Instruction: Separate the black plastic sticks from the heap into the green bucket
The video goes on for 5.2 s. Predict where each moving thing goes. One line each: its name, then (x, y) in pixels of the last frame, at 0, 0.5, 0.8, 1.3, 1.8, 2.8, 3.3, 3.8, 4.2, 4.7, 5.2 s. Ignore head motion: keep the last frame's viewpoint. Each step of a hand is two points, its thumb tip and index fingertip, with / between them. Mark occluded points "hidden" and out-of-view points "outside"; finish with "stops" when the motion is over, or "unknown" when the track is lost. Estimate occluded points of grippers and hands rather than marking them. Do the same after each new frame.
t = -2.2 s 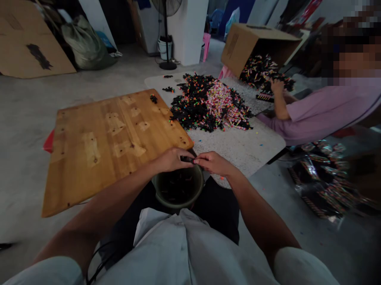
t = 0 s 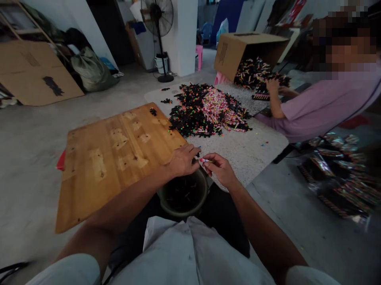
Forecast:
bunch of black plastic sticks: hidden hidden hidden hidden hidden (208, 144) (204, 147) (201, 149) (200, 151) (201, 153) (200, 157)
bunch of pink patterned sticks: hidden hidden hidden hidden hidden (218, 142) (210, 149) (209, 151) (209, 153) (209, 155) (207, 158)
left hand: (198, 161)/(200, 153) (200, 166)/(198, 161) (202, 169)/(197, 165) (198, 164)/(194, 165) (195, 156)/(195, 158) (211, 146)/(213, 143) (211, 150)/(210, 142) (208, 153)/(208, 146) (207, 156)/(207, 152) (207, 158)/(207, 154) (207, 161)/(204, 157)
right hand: (204, 163)/(202, 159) (202, 165)/(199, 161) (203, 168)/(199, 165) (200, 165)/(197, 161) (223, 130)/(220, 130) (219, 141)/(218, 142) (209, 152)/(206, 151) (208, 154)/(203, 152) (207, 156)/(202, 157) (207, 157)/(202, 157) (206, 160)/(201, 161)

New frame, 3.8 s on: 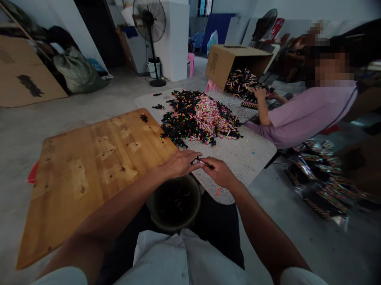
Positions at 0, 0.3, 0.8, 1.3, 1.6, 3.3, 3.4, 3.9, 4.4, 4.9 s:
bunch of black plastic sticks: (195, 160) (193, 162) (194, 164) (193, 168) (193, 169) hidden hidden hidden hidden hidden
bunch of pink patterned sticks: (202, 162) (202, 165) (202, 167) (201, 170) (200, 170) hidden hidden hidden hidden hidden
bunch of black plastic sticks: hidden hidden hidden hidden hidden (214, 143) (214, 140) (208, 147) (205, 155) (202, 162)
bunch of pink patterned sticks: hidden hidden hidden hidden hidden hidden hidden (220, 138) (218, 151) (212, 161)
left hand: (202, 165)/(202, 156) (201, 168)/(201, 163) (201, 170)/(200, 166) (200, 174)/(197, 168) (199, 174)/(196, 168) (215, 138)/(211, 140) (217, 140)/(212, 138) (206, 150)/(208, 149) (214, 159)/(211, 157) (208, 168)/(205, 166)
right hand: (202, 165)/(196, 163) (201, 168)/(196, 168) (201, 169)/(196, 169) (200, 172)/(194, 172) (198, 172)/(194, 174) (232, 126)/(228, 128) (227, 129)/(225, 130) (221, 139)/(220, 140) (219, 152)/(219, 150) (212, 162)/(210, 159)

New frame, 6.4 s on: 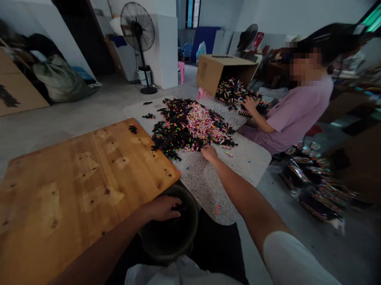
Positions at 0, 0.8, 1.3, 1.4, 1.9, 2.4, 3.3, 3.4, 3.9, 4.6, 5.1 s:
bunch of black plastic sticks: hidden (198, 170) (193, 177) (192, 176) (192, 177) (189, 180) (183, 194) (183, 195) (182, 201) (183, 202) (181, 197)
bunch of pink patterned sticks: hidden hidden hidden hidden (202, 167) (199, 177) (194, 195) (194, 197) (193, 202) (193, 202) (191, 198)
left hand: (179, 216)/(182, 208) (195, 175)/(198, 167) (190, 184)/(195, 176) (189, 185)/(194, 175) (193, 184)/(193, 179) (197, 186)/(197, 183) (191, 204)/(194, 198) (191, 205)/(194, 200) (190, 213)/(187, 213) (190, 214)/(189, 210) (188, 208)/(187, 199)
right hand: (201, 149)/(200, 150) (198, 174)/(198, 170) (197, 169)/(194, 171) (193, 170)/(191, 172) (200, 166)/(199, 168) (198, 176)/(197, 174) (193, 195)/(192, 194) (193, 196)/(192, 196) (191, 200)/(190, 201) (191, 201)/(191, 202) (193, 198)/(191, 196)

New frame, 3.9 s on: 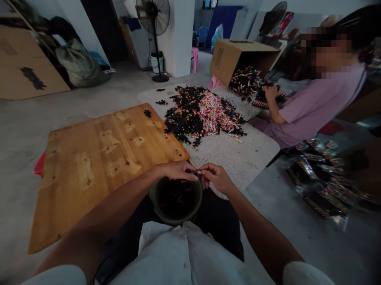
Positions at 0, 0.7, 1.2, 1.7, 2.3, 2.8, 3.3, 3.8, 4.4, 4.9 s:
bunch of black plastic sticks: (192, 172) (192, 173) (191, 170) (191, 171) (192, 173) (188, 184) hidden hidden hidden hidden
bunch of pink patterned sticks: (201, 174) (201, 174) (200, 171) (199, 170) (201, 173) (195, 185) hidden hidden hidden hidden
bunch of black plastic sticks: hidden hidden hidden hidden hidden hidden hidden (202, 146) (200, 159) (197, 162)
bunch of pink patterned sticks: hidden hidden hidden hidden hidden hidden hidden (215, 155) (208, 159) (205, 161)
left hand: (198, 180)/(195, 182) (198, 182)/(197, 180) (197, 178)/(196, 173) (197, 178)/(196, 177) (199, 180)/(196, 180) (192, 190)/(191, 189) (201, 142)/(198, 140) (202, 149)/(204, 145) (204, 164)/(203, 159) (201, 166)/(202, 162)
right hand: (199, 172)/(198, 173) (200, 173)/(199, 174) (201, 169)/(199, 169) (200, 169)/(199, 170) (201, 172)/(199, 173) (195, 184)/(195, 186) (200, 157)/(203, 158) (215, 152)/(213, 152) (209, 158)/(205, 155) (206, 159)/(202, 158)

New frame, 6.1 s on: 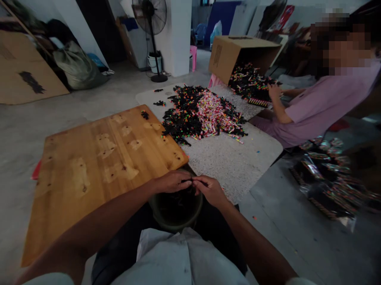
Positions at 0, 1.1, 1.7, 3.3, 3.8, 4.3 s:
bunch of black plastic sticks: hidden (191, 146) (191, 160) (182, 191) hidden hidden
left hand: (192, 183)/(191, 186) (192, 147)/(193, 145) (202, 165)/(201, 164) (185, 189)/(180, 188) (189, 133)/(194, 130) (193, 131)/(191, 136)
right hand: (194, 182)/(189, 181) (200, 139)/(201, 143) (208, 158)/(206, 157) (200, 161)/(197, 160) (205, 134)/(203, 132) unknown

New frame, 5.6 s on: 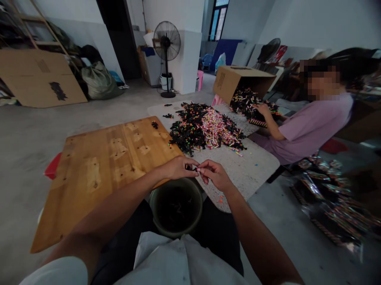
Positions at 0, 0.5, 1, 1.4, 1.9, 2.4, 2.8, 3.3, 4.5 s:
bunch of black plastic sticks: hidden hidden hidden (191, 145) (198, 150) (200, 153) (203, 158) (201, 165) (199, 169)
bunch of pink patterned sticks: hidden hidden hidden (209, 154) (210, 160) (209, 162) (212, 159) (210, 165) (208, 171)
left hand: (199, 175)/(199, 172) (191, 176)/(192, 176) (191, 153)/(196, 153) (197, 147)/(195, 148) (200, 143)/(196, 151) (205, 144)/(201, 152) (211, 164)/(207, 165) (208, 172)/(201, 171) (206, 175)/(206, 174)
right hand: (199, 170)/(199, 170) (208, 155)/(206, 156) (209, 144)/(211, 145) (207, 151)/(210, 154) (206, 158)/(211, 158) (208, 161)/(209, 160) (213, 158)/(209, 155) (212, 165)/(207, 162) (210, 173)/(205, 168)

